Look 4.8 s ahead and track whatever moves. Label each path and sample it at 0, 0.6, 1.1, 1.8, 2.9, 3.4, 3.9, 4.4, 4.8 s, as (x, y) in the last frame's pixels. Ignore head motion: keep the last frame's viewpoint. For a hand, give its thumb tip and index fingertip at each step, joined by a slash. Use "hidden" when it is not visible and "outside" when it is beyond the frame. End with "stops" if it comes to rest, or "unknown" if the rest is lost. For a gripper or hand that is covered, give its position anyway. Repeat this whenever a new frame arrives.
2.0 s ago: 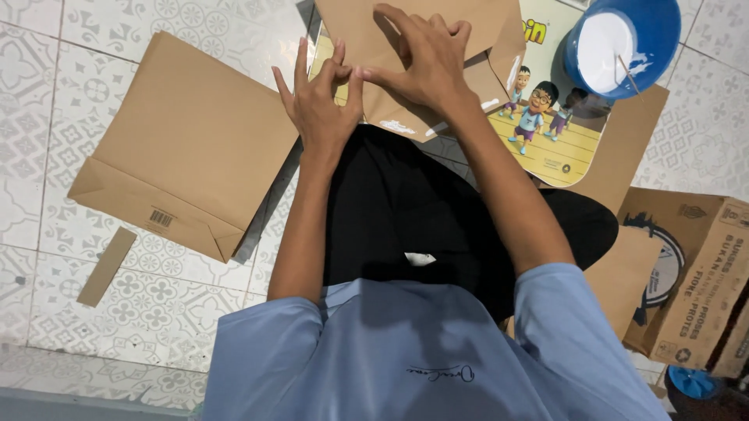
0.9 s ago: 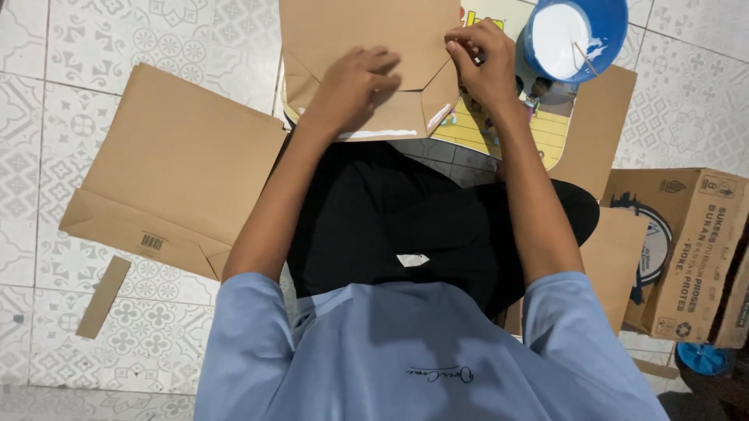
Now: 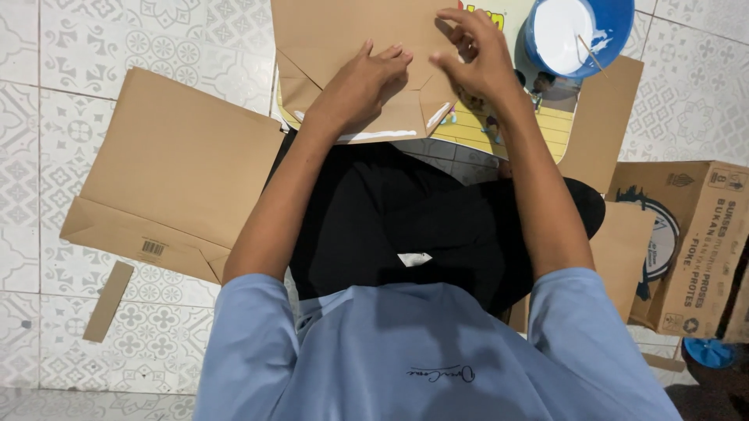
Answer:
brown paper bag: (365, 41) (363, 40) (362, 38) (388, 34) (398, 36) (399, 40) (396, 43) stops
left hand: (400, 84)/(390, 88) (378, 89)/(402, 73) (332, 172)/(329, 77) (368, 121)/(352, 65) (346, 116)/(350, 69) (352, 119)/(363, 79) stops
right hand: (431, 59)/(437, 15) (419, 81)/(431, 21) (426, 71)/(435, 32) (467, 54)/(466, 46) (362, 128)/(361, 102) (359, 124)/(368, 82) (356, 150)/(355, 121) (351, 149)/(367, 88) (348, 182)/(351, 126)

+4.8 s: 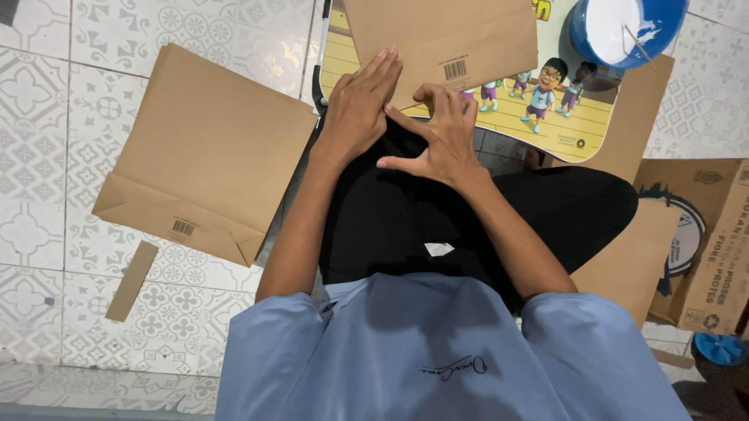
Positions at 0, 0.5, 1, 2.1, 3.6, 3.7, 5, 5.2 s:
brown paper bag: (435, 26) (431, 21) (429, 17) (424, 6) outside stops
left hand: (381, 103)/(399, 59) (383, 99)/(398, 66) (388, 94)/(399, 71) (394, 96)/(402, 71) (428, 23)/outside (428, 24)/outside (418, 21)/outside (420, 19)/outside
right hand: (377, 165)/(383, 108) (381, 130)/(415, 51) (427, 107)/(476, 39) (447, 83)/(475, 37) (462, 91)/(441, 79) (465, 98)/(446, 84) (437, 47)/(428, 23) (442, 58)/(433, 37)

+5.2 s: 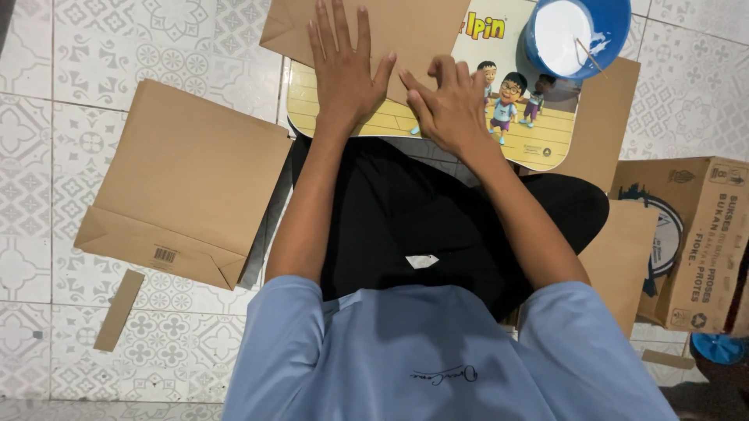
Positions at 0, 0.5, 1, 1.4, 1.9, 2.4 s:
brown paper bag: (374, 21) (375, 20) (365, 11) (366, 10) (361, 22) (344, 49)
left hand: (391, 53)/(359, 6) (394, 52)/(362, 4) (394, 53)/(359, 3) (395, 53)/(363, 4) (404, 84)/(370, 39) (354, 133)/(352, 108)
right hand: (412, 89)/(403, 70) (425, 125)/(422, 105) (412, 80)/(409, 55) (424, 102)/(422, 82) (455, 106)/(453, 86) (450, 81)/(450, 60)

